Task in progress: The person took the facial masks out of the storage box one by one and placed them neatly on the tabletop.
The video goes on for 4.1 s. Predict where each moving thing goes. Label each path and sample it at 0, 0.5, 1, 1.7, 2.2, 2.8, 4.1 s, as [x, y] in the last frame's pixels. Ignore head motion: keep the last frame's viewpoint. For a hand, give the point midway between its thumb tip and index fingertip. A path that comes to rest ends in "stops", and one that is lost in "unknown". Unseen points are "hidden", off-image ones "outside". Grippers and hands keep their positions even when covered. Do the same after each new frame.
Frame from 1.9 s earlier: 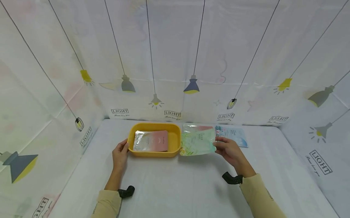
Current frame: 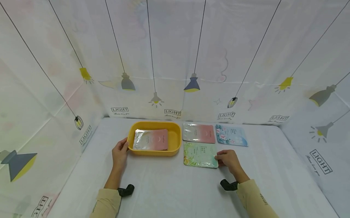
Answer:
right hand: [220, 156] [221, 156] [220, 151] [211, 140] [202, 133] [189, 124] [168, 138]

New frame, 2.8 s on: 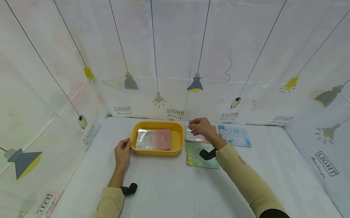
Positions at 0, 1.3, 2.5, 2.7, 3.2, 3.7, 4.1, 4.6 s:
pink and silver face mask packet: [154, 139] [153, 140] [152, 138] [152, 138] [152, 137] [156, 134] [161, 132] [170, 129]
right hand: [192, 124] [170, 138] [169, 136] [170, 135] [170, 132] [175, 130] [180, 128] [190, 126]

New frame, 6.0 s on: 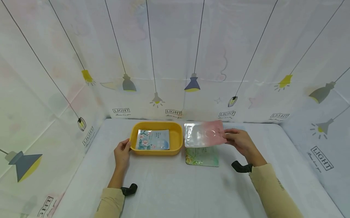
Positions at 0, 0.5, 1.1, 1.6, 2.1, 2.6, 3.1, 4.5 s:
pink and silver face mask packet: [205, 134] [220, 141] [235, 151] [239, 155] stops
right hand: [226, 132] [241, 140] [253, 151] [259, 154] [260, 154] [256, 147] [241, 135] [191, 124]

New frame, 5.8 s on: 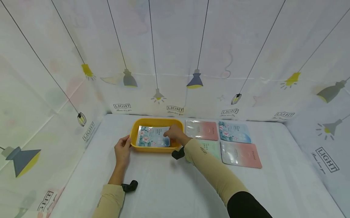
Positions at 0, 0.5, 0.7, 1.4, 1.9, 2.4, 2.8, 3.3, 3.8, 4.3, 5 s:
blue floral face mask packet: [154, 137] [154, 137] [154, 137] [150, 136] [150, 136] [150, 136] [152, 135] [154, 134] [160, 131] [167, 130] [184, 132]
right hand: [170, 135] [171, 135] [170, 136] [169, 136] [168, 134] [168, 133] [169, 131] [172, 130] [178, 128] [185, 126] [204, 130]

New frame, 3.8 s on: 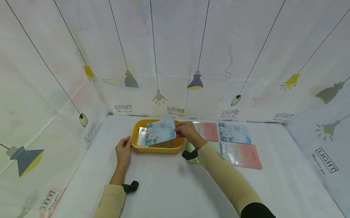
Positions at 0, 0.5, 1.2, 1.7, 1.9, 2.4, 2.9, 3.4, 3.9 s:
blue floral face mask packet: [161, 131] [167, 130] [185, 132] [198, 141] [202, 147] [204, 161] [203, 173] [206, 180] [206, 180]
right hand: [178, 128] [185, 127] [205, 130] [218, 140] [223, 145] [224, 159] [223, 172] [227, 180] [229, 178]

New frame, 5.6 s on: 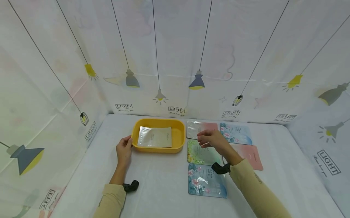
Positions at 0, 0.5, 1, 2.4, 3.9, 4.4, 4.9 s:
cream and silver face mask packet: [155, 137] [155, 137] [155, 137] [153, 137] [155, 135] [159, 132] [165, 130]
right hand: [201, 136] [189, 130] [178, 129] [172, 137] [172, 131] [177, 128] [185, 126]

